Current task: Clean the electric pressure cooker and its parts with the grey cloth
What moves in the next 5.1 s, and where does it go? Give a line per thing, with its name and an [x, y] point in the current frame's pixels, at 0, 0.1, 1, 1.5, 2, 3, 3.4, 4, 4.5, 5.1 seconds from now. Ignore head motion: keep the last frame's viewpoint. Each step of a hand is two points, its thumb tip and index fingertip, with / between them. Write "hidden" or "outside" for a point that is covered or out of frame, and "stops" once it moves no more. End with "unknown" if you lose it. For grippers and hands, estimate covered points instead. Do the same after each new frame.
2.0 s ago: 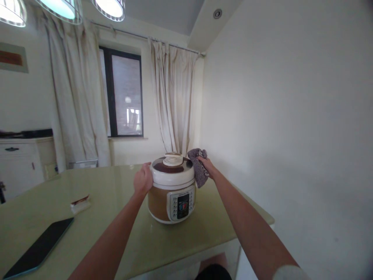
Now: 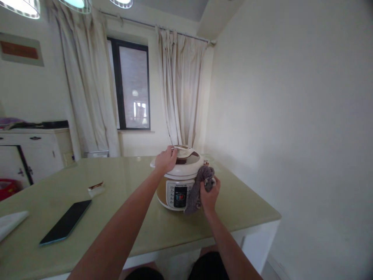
grey patterned cloth: [199, 187] [193, 186] [197, 195] [180, 179] [191, 190] [186, 194] [178, 195] [188, 194] [184, 193] [180, 189]
right hand: [203, 181]/[208, 174] [195, 183]/[200, 174] [203, 187]/[204, 187] [172, 185]/[182, 172] [188, 191]/[189, 178] [184, 191]/[187, 180] [177, 195]/[179, 182] [188, 191]/[194, 181] [184, 193]/[187, 181] [178, 187]/[183, 176]

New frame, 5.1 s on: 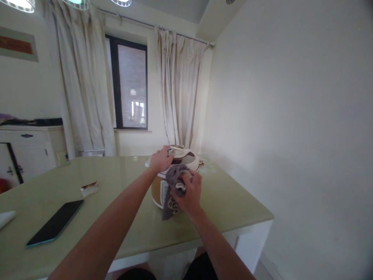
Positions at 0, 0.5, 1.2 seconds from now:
grey patterned cloth: [175, 189] [175, 202] [163, 193]
right hand: [173, 187]/[178, 176] [174, 211]/[174, 195] [162, 202]/[162, 186]

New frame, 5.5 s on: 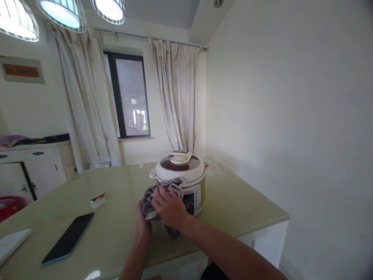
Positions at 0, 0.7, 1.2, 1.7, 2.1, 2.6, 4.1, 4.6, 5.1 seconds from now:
grey patterned cloth: [157, 202] [165, 199] [157, 204] [167, 207] [163, 167] [162, 171] [150, 197] stops
left hand: [148, 198]/[148, 187] [158, 196]/[153, 185] [157, 190]/[158, 187] [191, 201]/[191, 186] [167, 164]/[166, 158] [184, 163]/[178, 159] [153, 195]/[153, 198] stops
right hand: [154, 209]/[151, 199] [170, 154]/[175, 151] [168, 155]/[172, 153] [168, 153]/[173, 153] [174, 153]/[171, 151] [175, 142]/[171, 147] [170, 155]/[172, 152] stops

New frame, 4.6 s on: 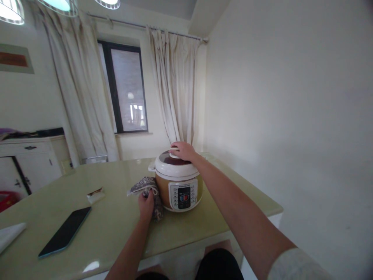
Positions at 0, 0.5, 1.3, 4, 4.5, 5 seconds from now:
grey patterned cloth: [148, 192] [150, 193] [149, 193] [152, 217] [180, 233] [184, 230]
round pressure cooker lid: [177, 163] [178, 163] [176, 163] [203, 187] [199, 187] [200, 189]
left hand: [152, 190]/[152, 192] [152, 190]/[153, 193] [153, 190]/[154, 192] [168, 201]/[172, 188] [189, 223]/[196, 206] [193, 224]/[196, 211]

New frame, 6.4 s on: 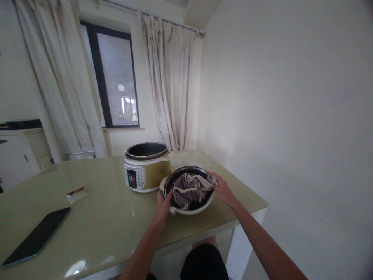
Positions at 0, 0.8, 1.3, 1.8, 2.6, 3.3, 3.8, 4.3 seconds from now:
grey patterned cloth: [190, 190] [194, 192] [190, 175] [183, 198] [175, 171] [202, 196] [176, 185] [191, 206]
right hand: [209, 181]/[205, 172] [194, 196]/[191, 181] [187, 183]/[185, 170] [183, 212]/[176, 195] [171, 177]/[167, 175] [200, 209]/[197, 190] [174, 192]/[171, 176] [192, 221]/[188, 200]

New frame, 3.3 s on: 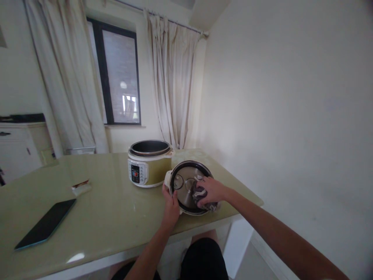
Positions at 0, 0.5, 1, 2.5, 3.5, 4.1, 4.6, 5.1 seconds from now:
grey patterned cloth: [202, 193] [177, 181] [192, 202] [187, 172] [194, 170] [205, 197] [197, 203] [185, 195]
right hand: [199, 204]/[197, 187] [176, 187]/[174, 173] [192, 216]/[188, 196] [190, 176]/[184, 167] [197, 175]/[190, 170] [204, 199]/[193, 194] [208, 222]/[190, 196] [188, 209]/[177, 190]

